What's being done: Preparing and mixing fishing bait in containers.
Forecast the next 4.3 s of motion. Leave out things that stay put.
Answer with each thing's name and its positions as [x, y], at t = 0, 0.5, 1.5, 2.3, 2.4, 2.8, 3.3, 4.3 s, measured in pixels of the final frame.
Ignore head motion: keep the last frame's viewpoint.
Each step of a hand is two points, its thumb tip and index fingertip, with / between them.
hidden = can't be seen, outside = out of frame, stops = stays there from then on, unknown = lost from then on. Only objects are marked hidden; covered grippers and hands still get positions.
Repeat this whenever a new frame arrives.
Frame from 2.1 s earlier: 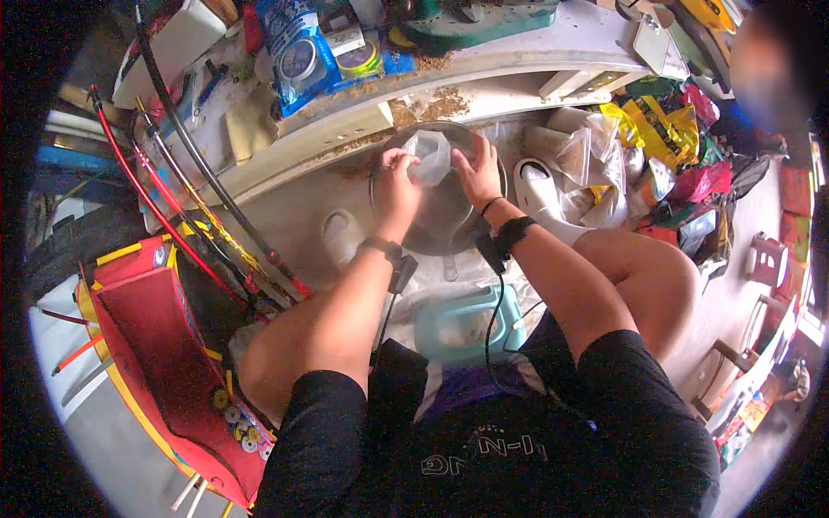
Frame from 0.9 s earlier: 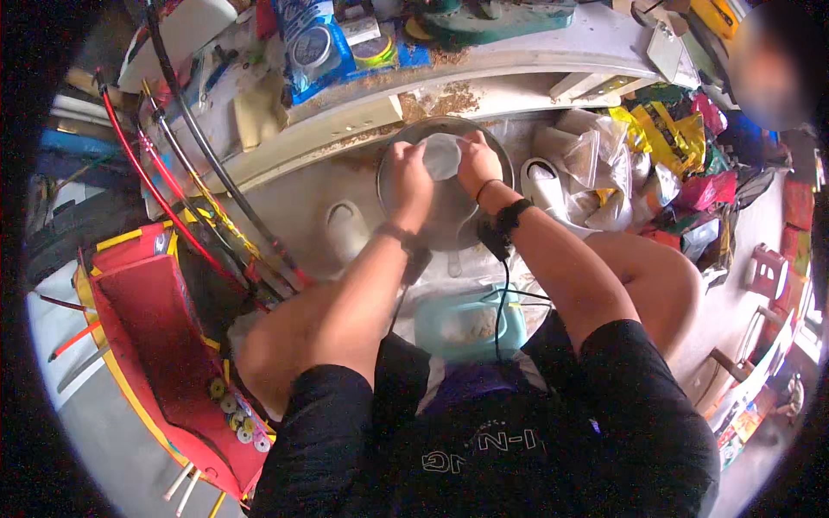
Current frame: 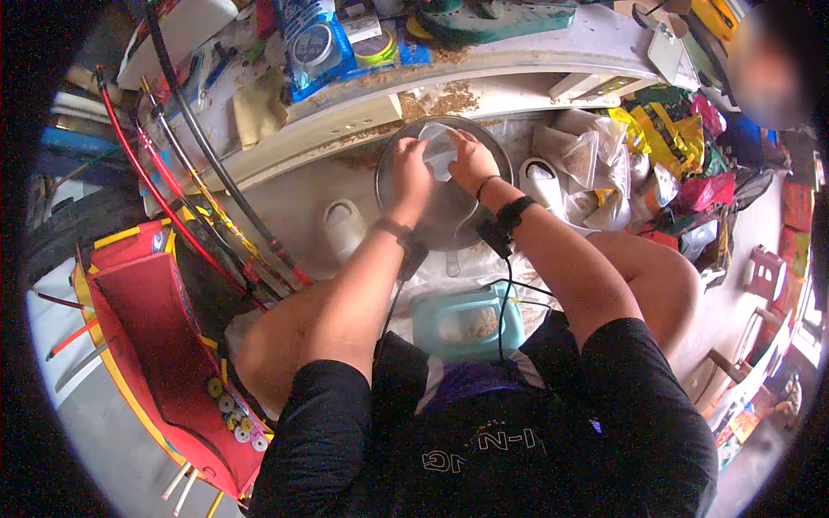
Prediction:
clear plastic bag: [438, 150] [438, 151] [438, 164] [432, 168] stops
left hand: [422, 166]/[426, 139] [427, 165]/[423, 139] [427, 179]/[424, 159] [410, 182]/[413, 171] [403, 180]/[407, 170] [372, 236]/[363, 214] [395, 191]/[383, 173] [357, 145]/[354, 132]
right hand: [455, 161]/[450, 131] [456, 160]/[453, 139] [453, 173]/[451, 149] [463, 163]/[461, 151] [471, 156]/[470, 146] [546, 146]/[533, 150] unknown

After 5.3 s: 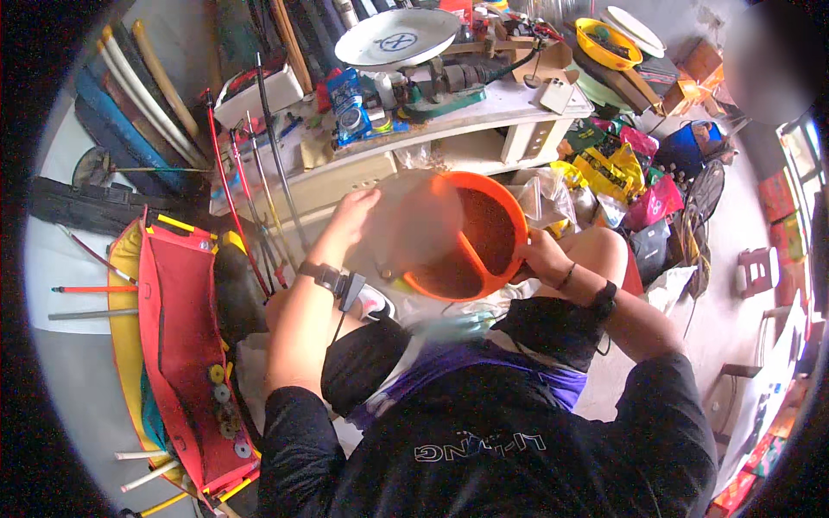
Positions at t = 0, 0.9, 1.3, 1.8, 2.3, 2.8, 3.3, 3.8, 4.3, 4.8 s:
orange and green divided bowl: [460, 237] [439, 225] [435, 238] [436, 251] [436, 253] [434, 253] [436, 247] stops
round metal bait plate: [411, 220] [322, 253] [326, 264] [325, 264] [335, 269] [333, 266] [336, 256] stops
left hand: [376, 189]/[382, 192] [385, 235]/[387, 231] [385, 253]/[389, 247] [388, 268]/[392, 258] [392, 265]/[393, 262] [390, 261]/[391, 257] [390, 251]/[395, 252] [388, 251]/[397, 253] [387, 248]/[396, 251] [391, 243]/[400, 246]
right hand: [513, 250]/[506, 242] [477, 249]/[473, 245] [478, 250]/[475, 254] [491, 208]/[473, 205] [476, 222]/[463, 215] [471, 224]/[457, 216] [475, 217]/[461, 213] [475, 215]/[463, 215] [468, 206]/[461, 212] [470, 209]/[457, 208]

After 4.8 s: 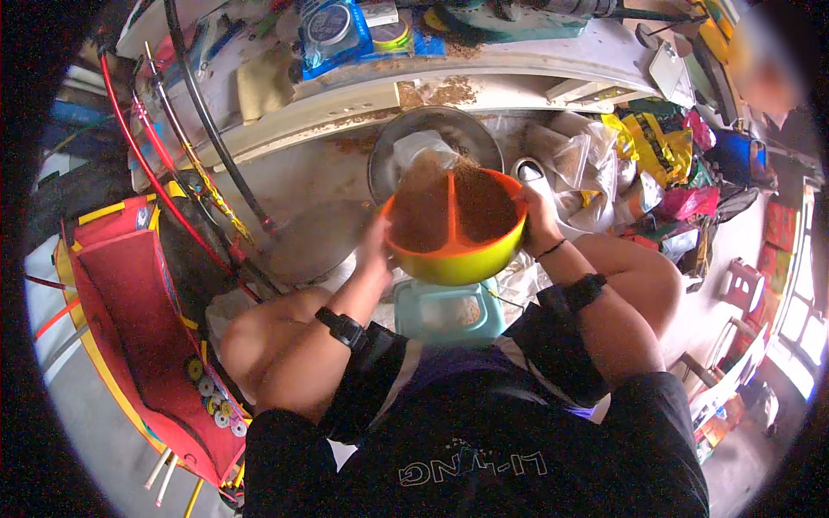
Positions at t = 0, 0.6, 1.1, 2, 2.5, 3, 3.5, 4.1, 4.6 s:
orange and green divided bowl: [453, 224] [457, 238] [461, 254] [455, 246] [453, 234] [451, 226] [452, 223] [456, 229] [457, 231]
round metal bait plate: [317, 243] [314, 259] [333, 270] [331, 253] [330, 245] [326, 240] [327, 238] [334, 238] [328, 214]
left hand: [387, 212]/[397, 205] [391, 234]/[395, 224] [404, 244]/[415, 236] [397, 228]/[416, 226] [377, 215]/[403, 219] [376, 203]/[402, 215] [378, 202]/[404, 210] [386, 210]/[411, 216] [391, 212]/[409, 218]
right hand: [512, 190]/[492, 180] [520, 199]/[498, 193] [515, 220]/[494, 216] [508, 206]/[487, 203] [512, 186]/[490, 197] [513, 178]/[492, 190] [514, 178]/[492, 192] [518, 185]/[501, 192] [521, 191]/[501, 197]

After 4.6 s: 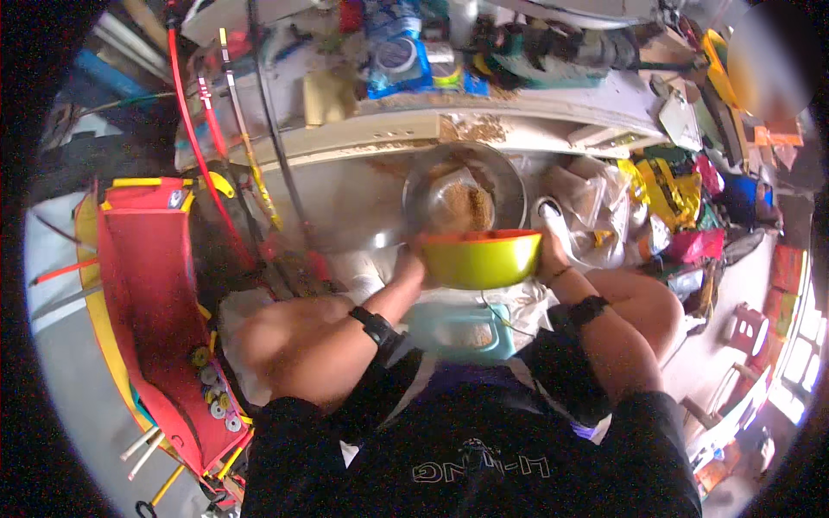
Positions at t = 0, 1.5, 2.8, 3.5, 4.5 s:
orange and green divided bowl: [479, 256] [533, 254] outside outside outside
round metal bait plate: [363, 227] [440, 185] hidden outside hidden
left hand: [422, 232]/[437, 240] [390, 228]/[449, 231] [417, 194]/[434, 203] [392, 194]/[404, 200] [436, 194]/[437, 197]
right hand: [540, 225]/[521, 229] [606, 291]/[602, 237] unknown

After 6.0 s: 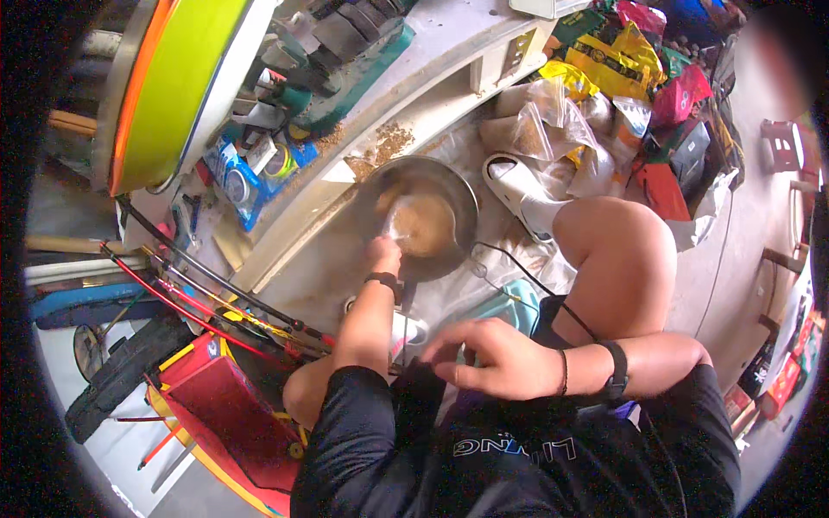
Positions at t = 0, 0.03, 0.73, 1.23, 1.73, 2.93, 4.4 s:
clear plastic bag: [408, 221] [408, 220] [402, 219] [401, 214] [410, 211] [396, 227] [409, 245]
left hand: [387, 235]/[393, 238] [388, 235]/[393, 237] [381, 230]/[386, 226] [377, 226]/[380, 222] [371, 220]/[378, 218] [367, 231]/[376, 224] [312, 264]/[321, 256]
right hand: [445, 371]/[435, 358] [445, 372]/[434, 360] [441, 380]/[428, 363] [442, 389]/[430, 373] [438, 380]/[428, 366] [414, 226]/[406, 222] [427, 256]/[403, 240]

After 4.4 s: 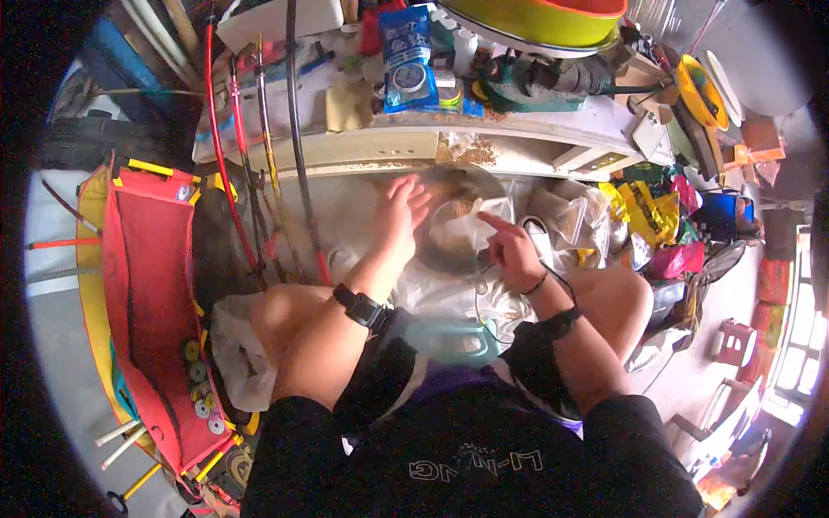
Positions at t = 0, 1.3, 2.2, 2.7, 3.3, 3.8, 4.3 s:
clear plastic bag: [477, 225] [488, 245] [492, 241] [471, 242] [467, 238] [466, 240] [462, 247]
left hand: [408, 180]/[414, 181] [430, 192]/[430, 191] [458, 228]/[453, 220] [453, 227]/[448, 212] [446, 225]/[433, 207] [439, 249]/[449, 239] [441, 264]/[442, 248]
right hand: [495, 239]/[480, 218] [501, 262]/[488, 236] [497, 260]/[482, 236] [497, 239]/[490, 224] [489, 250]/[491, 238] [492, 250]/[480, 236] [481, 257]/[479, 250]

